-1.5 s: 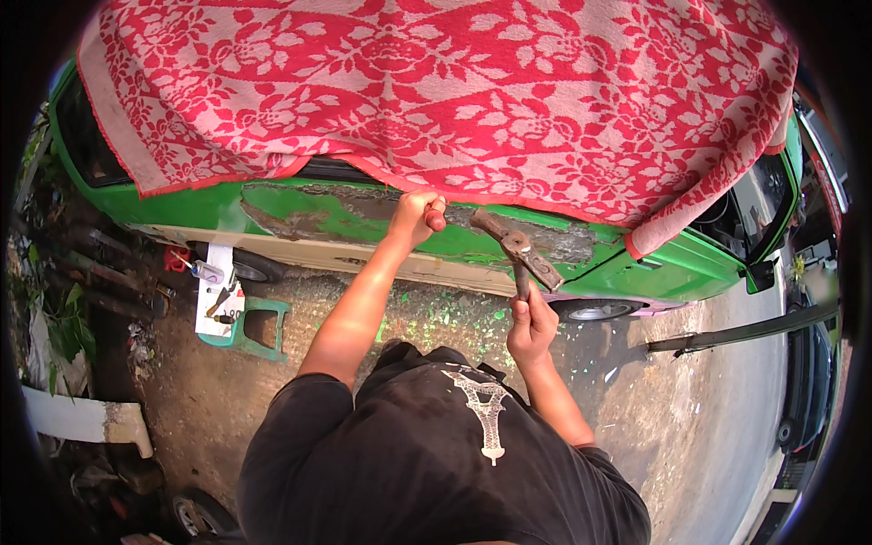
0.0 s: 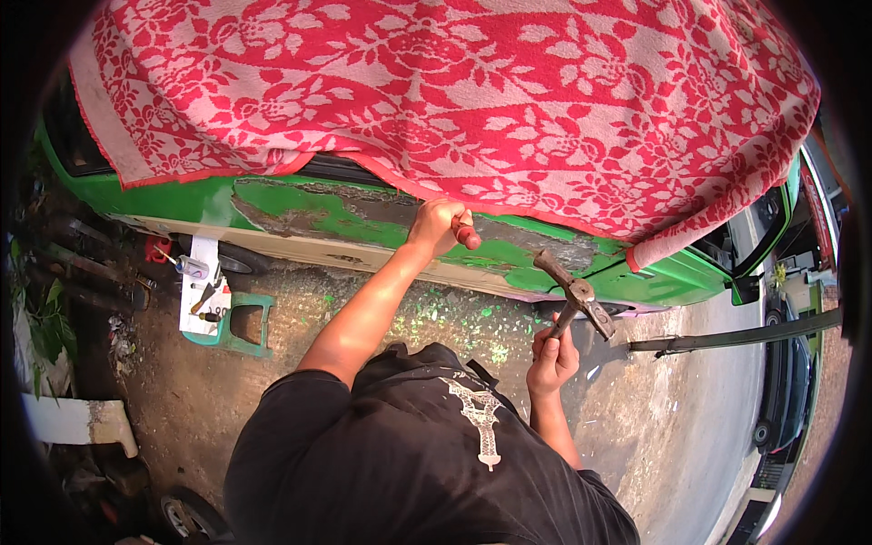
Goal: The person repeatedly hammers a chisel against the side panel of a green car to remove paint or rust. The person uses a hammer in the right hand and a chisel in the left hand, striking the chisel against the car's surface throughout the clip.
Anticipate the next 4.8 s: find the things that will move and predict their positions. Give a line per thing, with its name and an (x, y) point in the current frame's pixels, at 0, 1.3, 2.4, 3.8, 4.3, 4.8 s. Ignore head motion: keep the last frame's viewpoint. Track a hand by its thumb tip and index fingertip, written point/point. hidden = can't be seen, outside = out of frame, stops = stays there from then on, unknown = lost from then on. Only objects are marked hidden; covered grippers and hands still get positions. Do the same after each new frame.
metal hammer: (575, 301) (538, 287) (550, 266) (547, 292) (542, 278) (541, 273)
red-handled chisel: (462, 232) (477, 218) (437, 260) (459, 219) (416, 264) (417, 259)
left hand: (466, 223)/(457, 225) (478, 221)/(467, 223) (455, 245)/(436, 244) (473, 209)/(454, 215) (441, 246)/(429, 249) (437, 236)/(430, 240)
right hand: (547, 336)/(548, 314) (534, 334)/(540, 320) (554, 313)/(556, 294) (536, 312)/(538, 295) (541, 322)/(538, 311) (545, 319)/(539, 310)

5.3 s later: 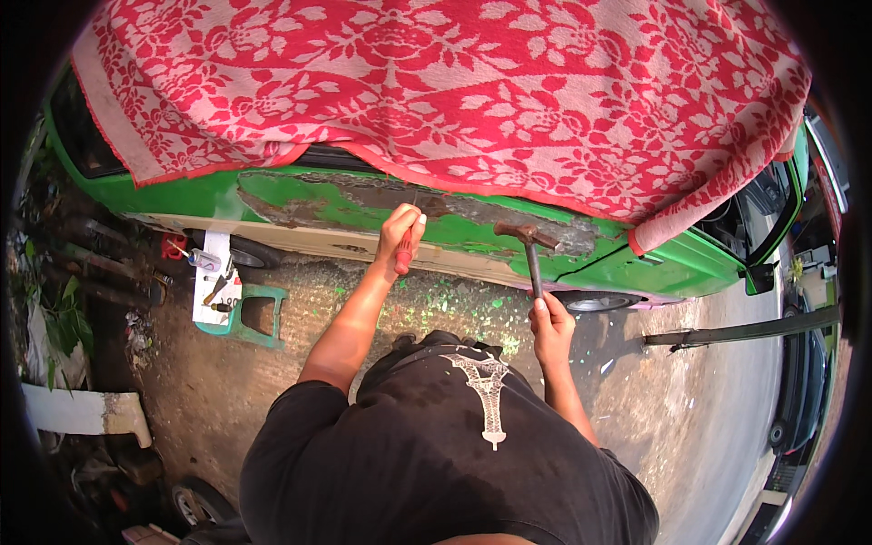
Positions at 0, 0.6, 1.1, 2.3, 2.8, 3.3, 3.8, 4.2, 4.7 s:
metal hammer: (530, 252) (524, 252) (471, 246) (502, 274) (500, 273) (483, 264) (475, 257) (501, 241) (534, 266)
red-handled chisel: (406, 238) (408, 235) (432, 202) (403, 241) (404, 237) (415, 226) (425, 203) (439, 190) (409, 246)
left hand: (424, 217)/(418, 221) (426, 210)/(418, 217) (441, 185)/(429, 195) (427, 218)/(419, 223) (426, 216)/(418, 221) (432, 204)/(419, 212) (440, 185)/(425, 196) (443, 185)/(433, 194) (431, 227)/(421, 229)
right hand: (537, 300)/(530, 291) (530, 300)/(524, 291) (497, 286)/(503, 270) (499, 321)/(495, 310) (498, 321)/(494, 312) (487, 314)/(490, 300) (480, 304)/(489, 287) (499, 291)/(510, 272) (501, 311)/(507, 292)

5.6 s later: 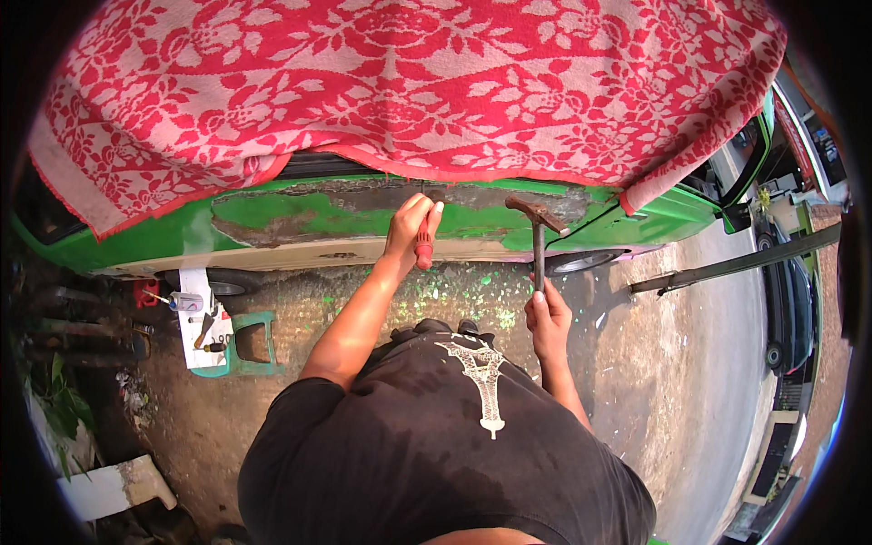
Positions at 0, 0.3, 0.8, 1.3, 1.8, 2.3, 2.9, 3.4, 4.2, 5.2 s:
metal hammer: (538, 237) (534, 227) (524, 232) (530, 245) (523, 241) (496, 239) (545, 242) (536, 244) (567, 250) (534, 249)
red-handled chisel: (424, 234) (442, 197) (442, 200) (416, 240) (427, 229) (452, 186) (430, 239) (433, 229) (458, 182) (427, 238)
left hand: (441, 205)/(428, 213) (454, 178)/(436, 192) (453, 181)/(438, 193) (438, 214)/(426, 222) (445, 199)/(429, 211) (463, 172)/(446, 186) (449, 209)/(432, 218) (450, 201)/(430, 213) (464, 172)/(444, 182) (441, 214)/(432, 216)
right hand: (534, 293)/(533, 274) (538, 292)/(526, 277) (533, 289)/(532, 272) (536, 299)/(529, 285) (533, 296)/(527, 282) (522, 293)/(525, 277) (543, 301)/(532, 292) (539, 304)/(528, 295) (540, 289)/(538, 270) (539, 303)/(532, 293)

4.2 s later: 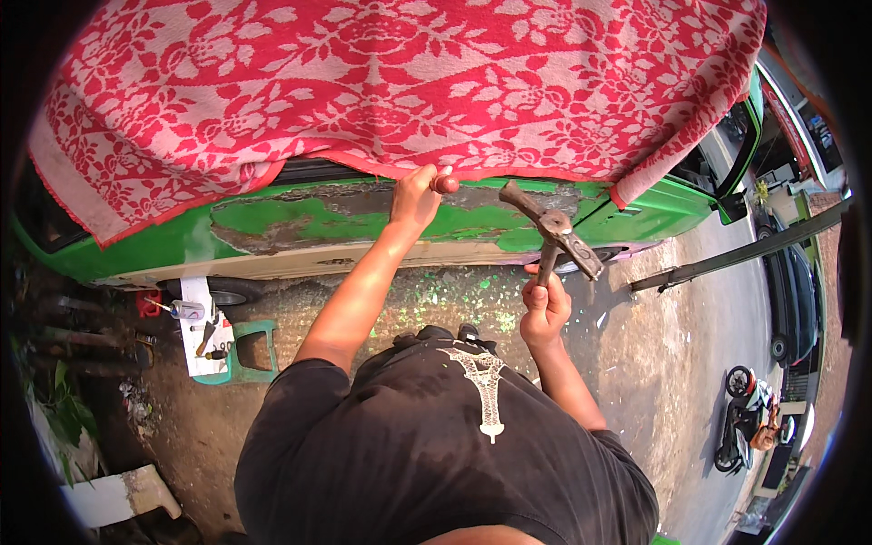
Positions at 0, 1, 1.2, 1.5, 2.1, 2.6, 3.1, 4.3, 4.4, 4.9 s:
metal hammer: (552, 241) (521, 245) (515, 244) (588, 287) (537, 242) (526, 242) (523, 230) (533, 281) (534, 280) (538, 270)
red-handled chisel: (444, 183) (417, 239) (423, 228) (436, 201) (418, 241) (422, 232) (442, 198) (399, 293) (396, 298) (399, 284)
left hand: (450, 173)/(431, 184) (429, 215)/(421, 217) (432, 209)/(424, 211) (436, 194)/(431, 193) (432, 219)/(422, 221) (432, 211)/(424, 213) (441, 197)/(434, 194) (416, 268)/(410, 269) (412, 274)/(407, 275) (416, 264)/(411, 263)
right hand: (527, 281)/(525, 263) (530, 297)/(523, 288) (526, 297)/(519, 288) (542, 311)/(532, 291) (539, 298)/(530, 290) (535, 299)/(527, 290) (528, 292)/(522, 279) (539, 322)/(529, 319) (541, 323)/(531, 320) (546, 317)/(536, 313)

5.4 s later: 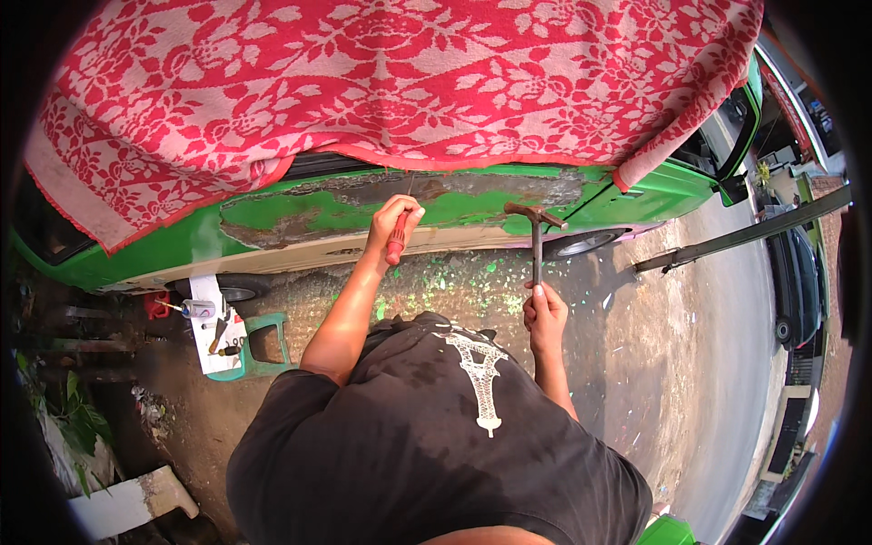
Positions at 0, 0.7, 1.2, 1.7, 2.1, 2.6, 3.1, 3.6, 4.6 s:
metal hammer: (537, 237) (503, 249) (438, 247) (477, 257) (506, 276) (509, 267) (510, 260) (487, 254) (504, 237)
red-handled chisel: (399, 228) (406, 217) (432, 196) (422, 193) (405, 230) (400, 217) (394, 195) (418, 191) (395, 216)
left hand: (422, 211)/(416, 210) (431, 195)/(422, 198) (450, 180)/(429, 189) (441, 187)/(428, 192) (427, 220)/(418, 216) (424, 204)/(416, 203) (416, 192)/(420, 186) (428, 189)/(432, 187) (412, 207)/(418, 204)
right hand: (537, 288)/(526, 286) (491, 302)/(485, 298) (449, 301)/(458, 292) (477, 311)/(485, 302) (494, 328)/(495, 319) (500, 320)/(500, 311) (503, 316)/(501, 308) (486, 310)/(489, 301) (490, 286)/(484, 290)

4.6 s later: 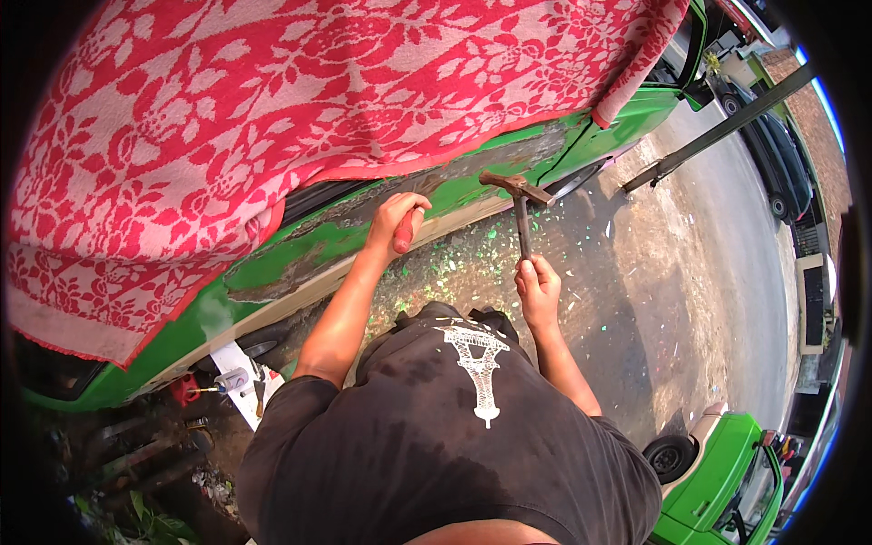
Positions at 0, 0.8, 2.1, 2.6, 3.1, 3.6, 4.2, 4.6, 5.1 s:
metal hammer: (520, 210) (506, 158) (477, 98) (512, 142) (529, 176) (553, 189) (550, 225) (553, 217) (547, 214)
red-handled chisel: (406, 223) (410, 221) (398, 169) (400, 213) (447, 229) (441, 224) (442, 230) (443, 222) (440, 220)
left hand: (420, 208)/(425, 204) (425, 197)/(424, 188) (403, 176)/(397, 165) (417, 201)/(407, 206) (459, 217)/(456, 208) (447, 229)/(450, 213) (466, 215)/(452, 216) (465, 205)/(444, 211) (462, 204)/(443, 211)
right hand: (524, 261)/(517, 265) (510, 192)/(519, 203) (470, 134)/(472, 144) (505, 175)/(504, 180) (534, 208)/(540, 217) (550, 227)/(558, 242) (548, 267)/(551, 276) (551, 259)/(554, 269) (547, 256)/(551, 268)

